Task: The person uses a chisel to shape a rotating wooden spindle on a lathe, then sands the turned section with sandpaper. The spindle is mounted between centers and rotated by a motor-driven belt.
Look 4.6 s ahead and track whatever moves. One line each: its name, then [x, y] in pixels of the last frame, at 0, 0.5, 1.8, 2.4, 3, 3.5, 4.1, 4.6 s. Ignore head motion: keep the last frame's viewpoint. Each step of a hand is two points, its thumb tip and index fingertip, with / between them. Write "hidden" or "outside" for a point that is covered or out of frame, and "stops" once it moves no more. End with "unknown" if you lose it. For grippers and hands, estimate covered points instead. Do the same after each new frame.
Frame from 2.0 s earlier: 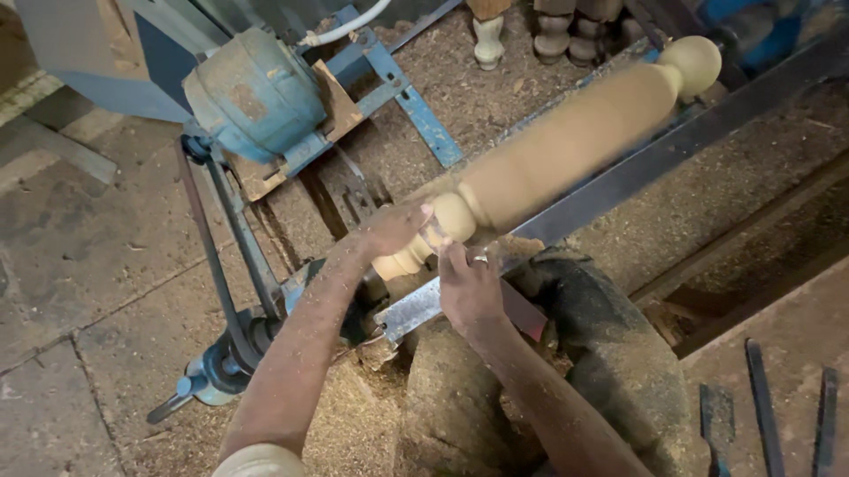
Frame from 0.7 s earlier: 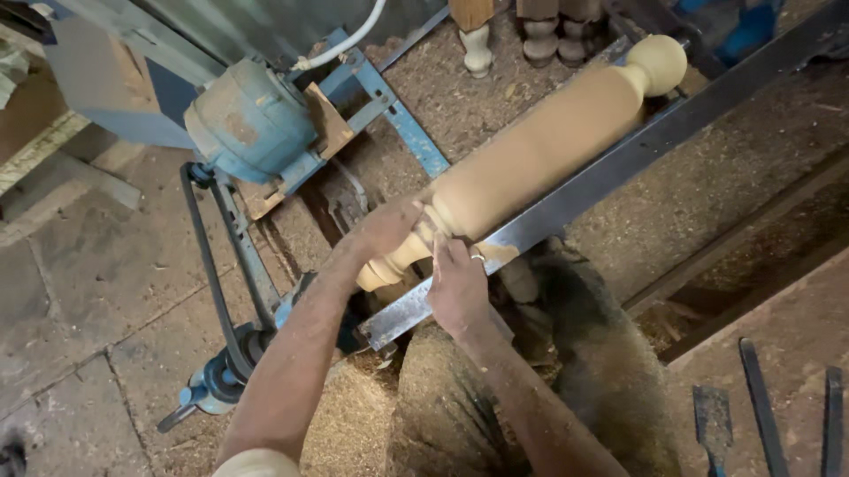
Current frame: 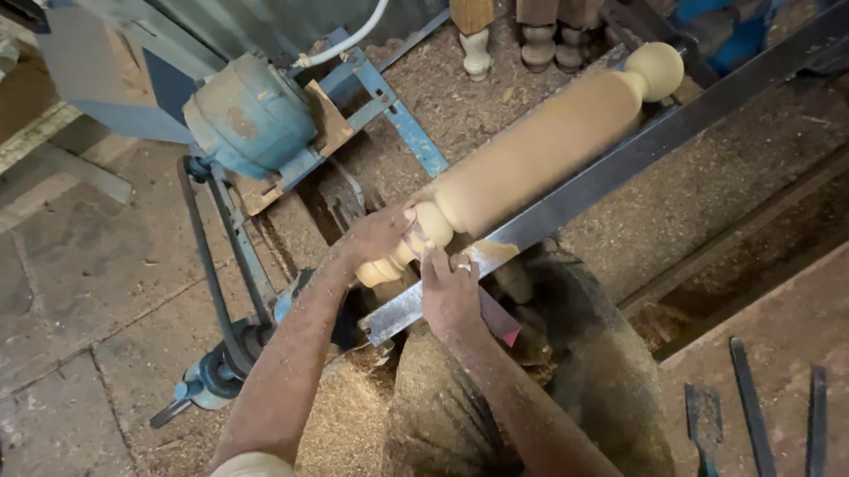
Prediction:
long reddish-purple sandpaper strip: [480, 299] [451, 296] [443, 322] [451, 316] [449, 315] [448, 316] [444, 316] [444, 325]
left hand: [411, 212]/[415, 201] [419, 265]/[425, 229] [402, 258]/[392, 234] [400, 255]/[393, 242] [403, 256]/[394, 239] [400, 251]/[396, 229] [399, 242]/[394, 225] [397, 249]/[393, 239]
right hand: [430, 278]/[430, 245] [433, 279]/[424, 269] [407, 264]/[416, 258] [406, 263]/[413, 255] [409, 260]/[419, 256] [409, 261]/[416, 253] [404, 253]/[415, 253] [405, 263]/[415, 257]

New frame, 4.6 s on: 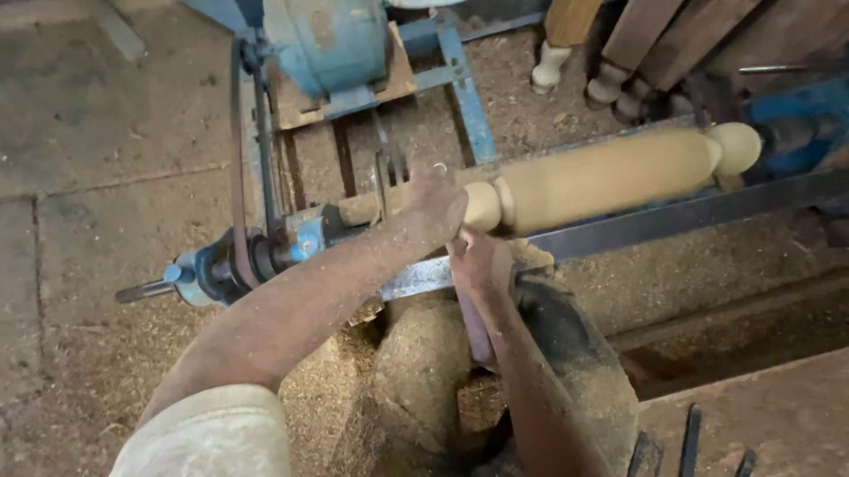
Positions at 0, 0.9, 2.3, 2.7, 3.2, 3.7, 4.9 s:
long reddish-purple sandpaper strip: [467, 302] [458, 292] [457, 280] [454, 284] [478, 269] [495, 253] [518, 271]
left hand: [449, 215]/[446, 204] [461, 199]/[472, 181] [495, 183]/[490, 181] [461, 199]/[476, 180] [500, 180]/[495, 166] [489, 184]/[485, 185] [476, 187]/[477, 167]
right hand: [447, 231]/[457, 230] [463, 224]/[471, 239] [478, 213]/[481, 236] [461, 217]/[469, 226] [491, 216]/[496, 221] [488, 241]/[491, 222] [481, 245]/[488, 220]

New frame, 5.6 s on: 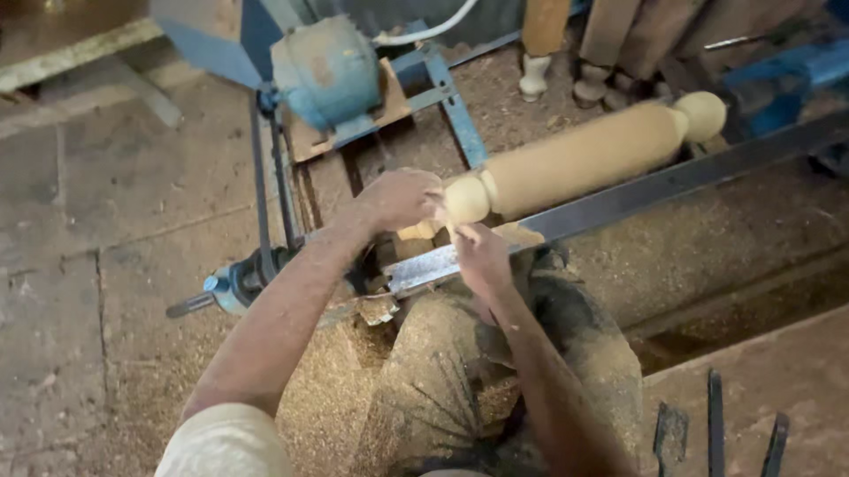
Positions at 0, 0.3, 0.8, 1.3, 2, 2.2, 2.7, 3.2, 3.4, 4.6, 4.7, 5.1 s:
long reddish-purple sandpaper strip: [468, 268] [450, 274] [443, 274] [452, 279] [467, 281] [468, 279] [438, 265] [423, 281] [423, 284] [413, 289] stops
left hand: [432, 211]/[437, 200] [426, 198]/[430, 196] [422, 190]/[434, 183] [425, 219]/[428, 215] [434, 198]/[425, 203] [434, 201]/[426, 200] [417, 204]/[418, 197] [407, 208]/[424, 197] [408, 207]/[410, 210] [395, 228]/[391, 220] [396, 228]/[391, 220] [395, 221]/[393, 219]
right hand: [455, 237]/[451, 229] [440, 232]/[446, 233] [435, 229]/[443, 230] [425, 262]/[424, 236] [429, 265]/[434, 235] [426, 264]/[433, 234] [427, 234]/[420, 221] [417, 243]/[429, 250] [420, 243]/[433, 252] [398, 242]/[406, 245] stops

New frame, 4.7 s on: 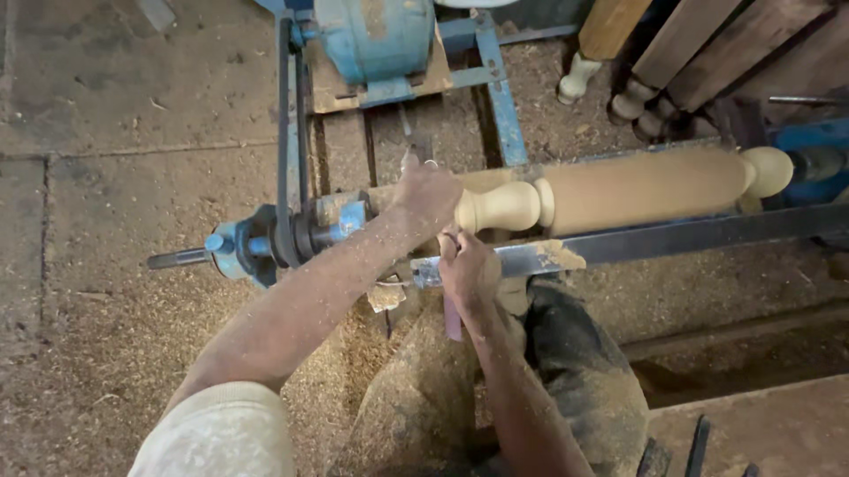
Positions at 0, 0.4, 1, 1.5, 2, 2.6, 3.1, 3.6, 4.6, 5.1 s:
left hand: [444, 217]/[440, 207] [444, 209]/[441, 207] [447, 213]/[444, 208] [447, 208]/[452, 199] [451, 207]/[451, 202] [452, 208]/[455, 196] [454, 210]/[457, 200] [471, 210]/[475, 194] [431, 212]/[448, 205] [469, 201]/[474, 200]
right hand: [444, 234]/[448, 233] [445, 232]/[449, 235] [444, 236]/[450, 238] [449, 235]/[456, 246] [447, 233]/[455, 248] [453, 233]/[459, 250] [449, 233]/[457, 251] [464, 235]/[468, 248] [440, 267]/[448, 247] [465, 235]/[476, 247]

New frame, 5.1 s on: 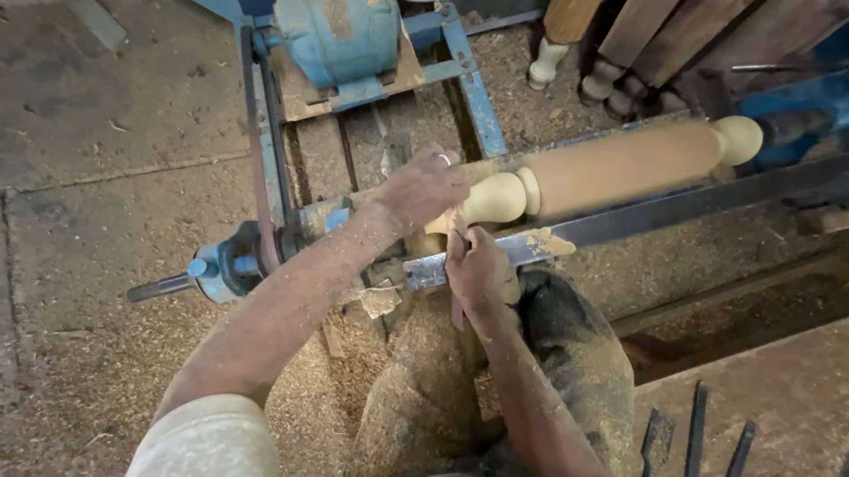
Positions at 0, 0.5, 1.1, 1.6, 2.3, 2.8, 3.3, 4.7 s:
long reddish-purple sandpaper strip: [456, 276] [454, 273] [459, 272] [473, 265] [499, 277] [501, 277] [483, 267] [435, 291]
left hand: [454, 196]/[459, 195] [463, 183]/[461, 186] [475, 173]/[475, 176] [464, 212]/[461, 207] [484, 193]/[471, 180] [480, 188]/[473, 167] [468, 207]/[462, 195] [433, 209]/[434, 198]
right hand: [453, 230]/[464, 241] [454, 229]/[466, 244] [463, 225]/[471, 236] [456, 247]/[463, 229] [460, 258]/[472, 228] [462, 256]/[469, 235] [472, 228]/[473, 226] [433, 234]/[442, 246]

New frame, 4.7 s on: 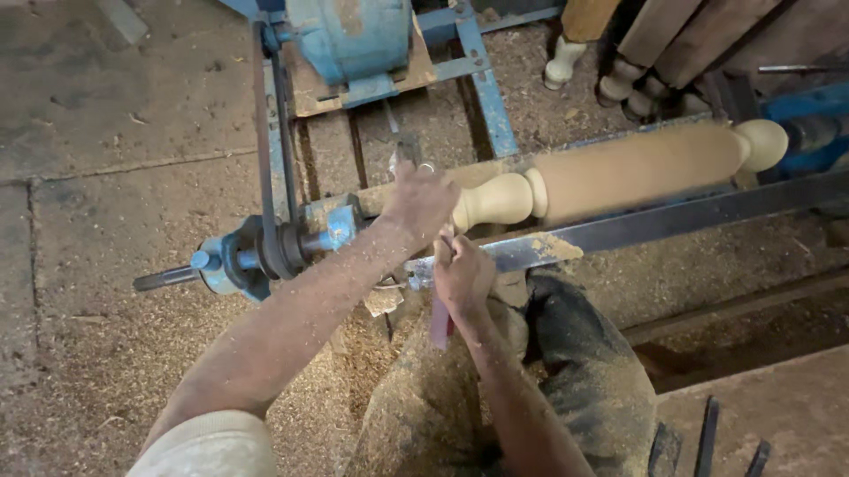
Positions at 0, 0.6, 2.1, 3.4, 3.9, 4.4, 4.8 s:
long reddish-purple sandpaper strip: [440, 294] [441, 294] [463, 281] [473, 281] [484, 268] [507, 286] [510, 286]
left hand: [441, 212]/[442, 201] [444, 211]/[445, 201] [459, 189]/[467, 184] [469, 192]/[470, 177] [483, 210]/[480, 199] [496, 192]/[474, 194] [492, 189]/[484, 175]
right hand: [440, 237]/[450, 249] [444, 237]/[452, 250] [463, 231]/[475, 247] [475, 227]/[483, 233] [469, 251]/[474, 223] [466, 261]/[487, 223] [468, 257]/[480, 227]

